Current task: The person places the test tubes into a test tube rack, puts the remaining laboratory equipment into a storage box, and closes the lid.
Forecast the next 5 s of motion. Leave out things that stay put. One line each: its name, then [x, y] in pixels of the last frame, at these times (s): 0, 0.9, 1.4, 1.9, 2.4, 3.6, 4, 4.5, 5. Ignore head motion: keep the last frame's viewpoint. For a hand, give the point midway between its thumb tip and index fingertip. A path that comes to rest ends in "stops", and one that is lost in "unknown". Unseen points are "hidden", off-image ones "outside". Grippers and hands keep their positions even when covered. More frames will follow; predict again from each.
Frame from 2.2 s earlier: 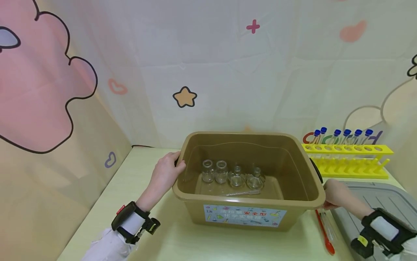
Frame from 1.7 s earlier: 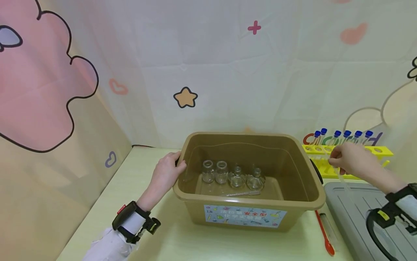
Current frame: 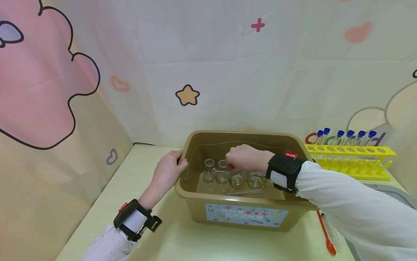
clear plastic dropper: [238, 173] [234, 188] [237, 191] hidden hidden hidden [246, 193] stops
right hand: [235, 166] [232, 182] [234, 183] [236, 185] [236, 186] [237, 186] [236, 182] [241, 162] [262, 135]

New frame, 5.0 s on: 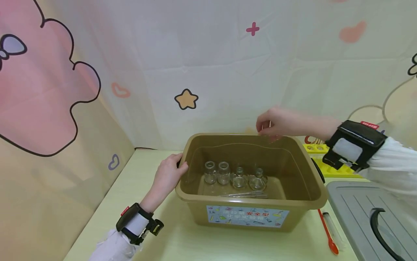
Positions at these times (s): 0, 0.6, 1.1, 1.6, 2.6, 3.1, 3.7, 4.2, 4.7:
red plastic spoon: [327, 231] [327, 231] [327, 231] [327, 231] [326, 228] [332, 206] [337, 151] [286, 131] [261, 146]
right hand: [259, 136] [329, 134] [327, 183] [320, 213] [317, 219] [323, 195] [330, 153] [283, 136] [254, 149]

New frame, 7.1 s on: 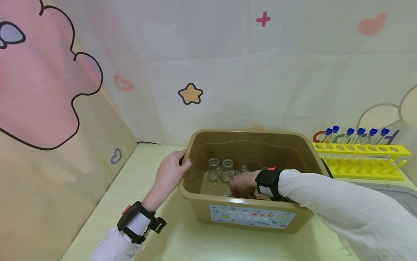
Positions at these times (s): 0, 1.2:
right hand: [245, 193] [242, 185]

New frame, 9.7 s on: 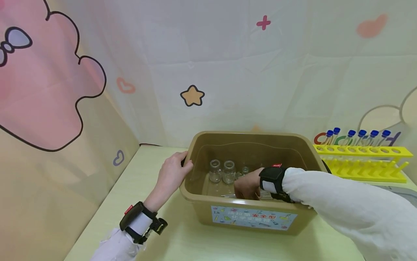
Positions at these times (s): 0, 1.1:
right hand: [245, 196] [279, 152]

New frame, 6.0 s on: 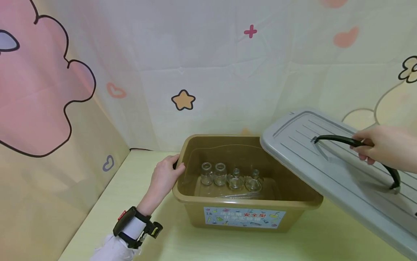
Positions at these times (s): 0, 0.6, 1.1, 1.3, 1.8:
gray box lid with black handle: [355, 178] [307, 166] [268, 160] [258, 161] [248, 165]
right hand: [343, 148] [296, 142] [260, 141] [251, 144] [243, 148]

